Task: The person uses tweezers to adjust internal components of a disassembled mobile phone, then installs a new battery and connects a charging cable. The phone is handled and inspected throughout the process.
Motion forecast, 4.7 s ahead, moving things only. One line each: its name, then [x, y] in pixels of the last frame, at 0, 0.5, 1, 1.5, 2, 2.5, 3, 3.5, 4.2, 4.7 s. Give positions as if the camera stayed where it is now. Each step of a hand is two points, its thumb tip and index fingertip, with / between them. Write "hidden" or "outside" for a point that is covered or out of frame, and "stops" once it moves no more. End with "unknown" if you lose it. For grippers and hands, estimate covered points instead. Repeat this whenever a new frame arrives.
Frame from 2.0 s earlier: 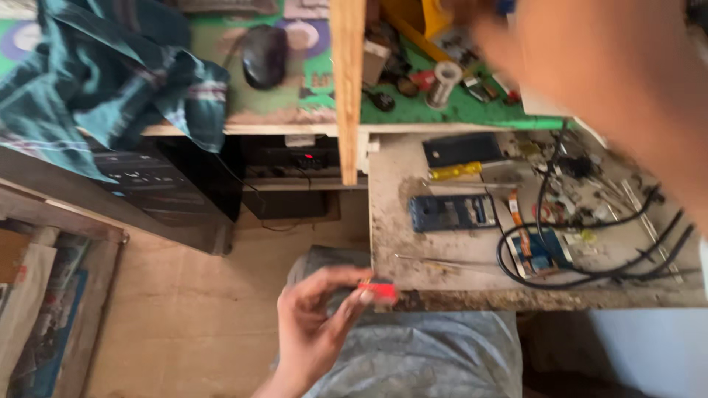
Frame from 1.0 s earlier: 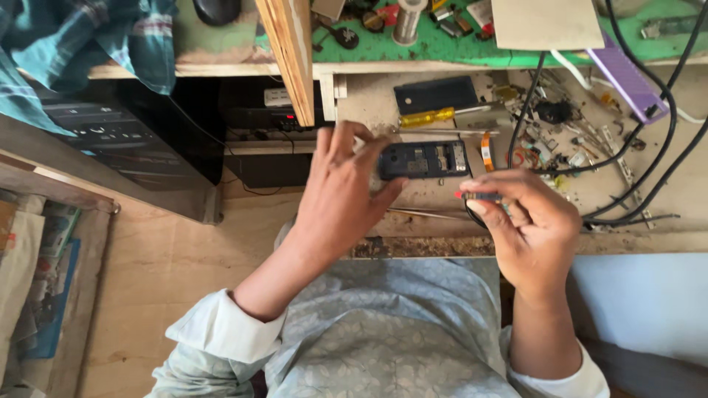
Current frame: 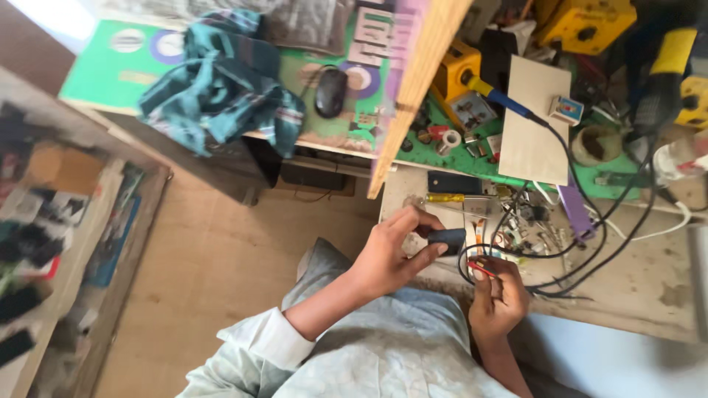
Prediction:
red phone battery: [481, 269] [492, 320] [313, 354] [84, 247] outside outside outside outside outside [82, 136]
dark blue keypad phone with open back: [445, 241] [369, 304] [317, 314] [213, 261] outside [41, 191] [15, 132] [14, 91] [88, 122] [160, 213]
teal checked cloth: [221, 91] [221, 91] [221, 91] [221, 91] [221, 91] [221, 91] [219, 95] [206, 9] [196, 30] [196, 30]
left hand: [439, 248]/[434, 227] [299, 331]/[316, 309] outside/[232, 374] outside outside outside outside outside outside [34, 120]/[124, 135]
right hand: [482, 266]/[482, 260] [494, 332]/[487, 279] [330, 350]/[315, 299] [81, 234]/[83, 201] outside outside outside outside outside/[127, 36] [224, 221]/[256, 198]

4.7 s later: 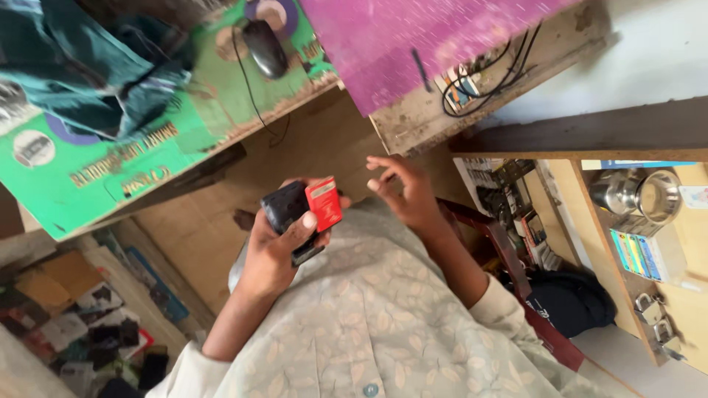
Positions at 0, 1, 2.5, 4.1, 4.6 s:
red phone battery: [324, 205] [366, 190] [407, 251] [182, 312] [200, 326]
dark blue keypad phone with open back: [292, 221] [344, 220] [377, 249] [160, 333] [179, 349]
thin black tape strip: [420, 69] [420, 69] [387, 203] [182, 265] [195, 282]
left hand: [313, 216]/[325, 187] [360, 206]/[355, 172] [412, 266]/[397, 206] [166, 340]/[164, 271] [184, 355]/[176, 290]
right hand: [373, 187]/[373, 159] [532, 143]/[571, 119] [411, 208]/[418, 199] unknown

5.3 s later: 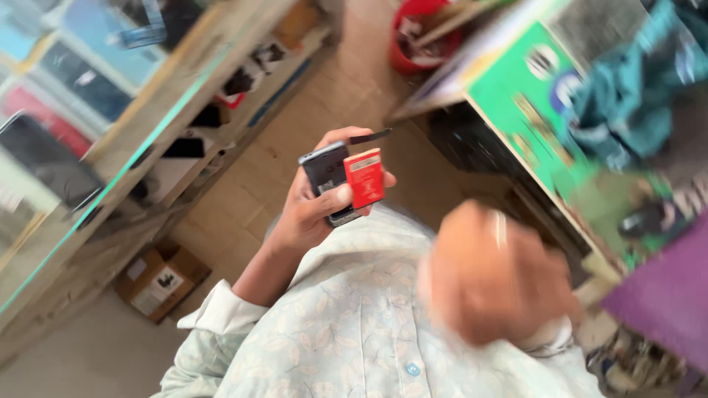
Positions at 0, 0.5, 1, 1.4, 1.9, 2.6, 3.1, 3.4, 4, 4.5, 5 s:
red phone battery: [365, 178] [186, 59] outside outside outside outside outside outside outside outside outside
dark blue keypad phone with open back: [333, 185] [157, 81] outside outside outside outside outside outside outside outside outside
thin black tape strip: [370, 136] [190, 28] outside outside outside outside outside outside outside hidden hidden
left hand: [348, 195]/[365, 134] [151, 63]/[194, 25] outside outside outside outside outside outside outside outside outside
right hand: [462, 297]/[467, 279] [214, 15]/[208, 5] outside outside outside outside outside outside outside outside outside

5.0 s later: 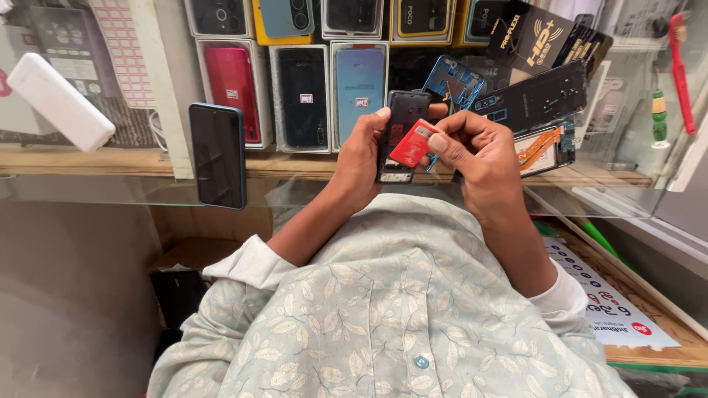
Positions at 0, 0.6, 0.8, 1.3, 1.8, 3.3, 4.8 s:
red phone battery: [414, 144] [407, 170] [406, 178] [408, 188] [403, 196] [448, 232] [553, 258]
dark blue keypad phone with open back: [402, 136] [407, 154] [405, 161] [408, 176] [405, 180] [452, 219] [560, 247]
left hand: [381, 109]/[428, 112] [383, 121]/[433, 130] [382, 132]/[429, 149] [382, 145]/[427, 164] [381, 151]/[422, 170] [436, 194]/[464, 201] [567, 241]/[600, 230]
right hand: [434, 137]/[435, 138] [420, 165]/[427, 155] [417, 172]/[422, 158] [417, 189]/[431, 166] [421, 197]/[424, 179] [475, 249]/[472, 225] [567, 205]/[590, 204]

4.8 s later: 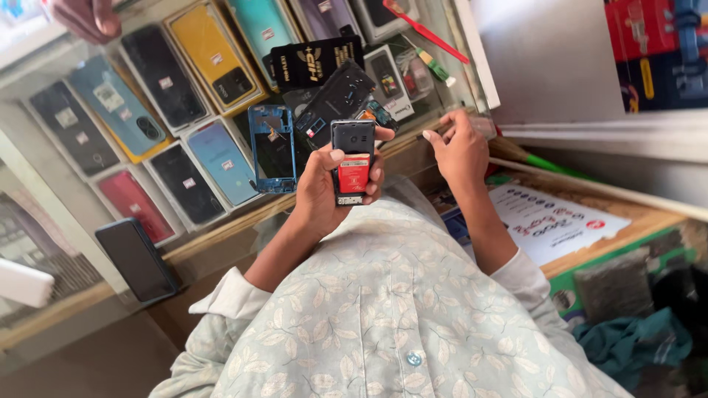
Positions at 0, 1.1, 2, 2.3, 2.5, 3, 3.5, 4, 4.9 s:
red phone battery: [354, 174] [383, 348] outside outside outside outside outside outside outside
dark blue keypad phone with open back: [353, 163] [392, 352] outside outside outside outside outside outside outside
left hand: [337, 154]/[385, 136] [389, 330]/[408, 337] outside outside outside outside outside outside outside
right hand: [429, 136]/[446, 125] [362, 372]/[411, 383] outside outside outside outside outside outside outside

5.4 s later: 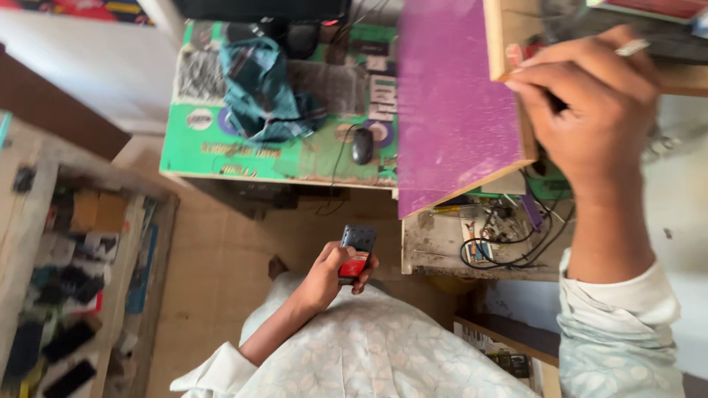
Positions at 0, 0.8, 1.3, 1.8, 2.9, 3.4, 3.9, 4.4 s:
red phone battery: [353, 264] [138, 245] outside outside outside outside outside outside
dark blue keypad phone with open back: [355, 253] [134, 234] outside outside outside outside outside outside
small white card piece: [513, 54] [201, 190] outside outside outside outside outside outside
left hand: [353, 249]/[370, 267] [123, 231]/[164, 236] outside outside outside outside outside outside
right hand: [521, 80]/[531, 88] [213, 187]/[214, 177] outside outside outside outside outside outside

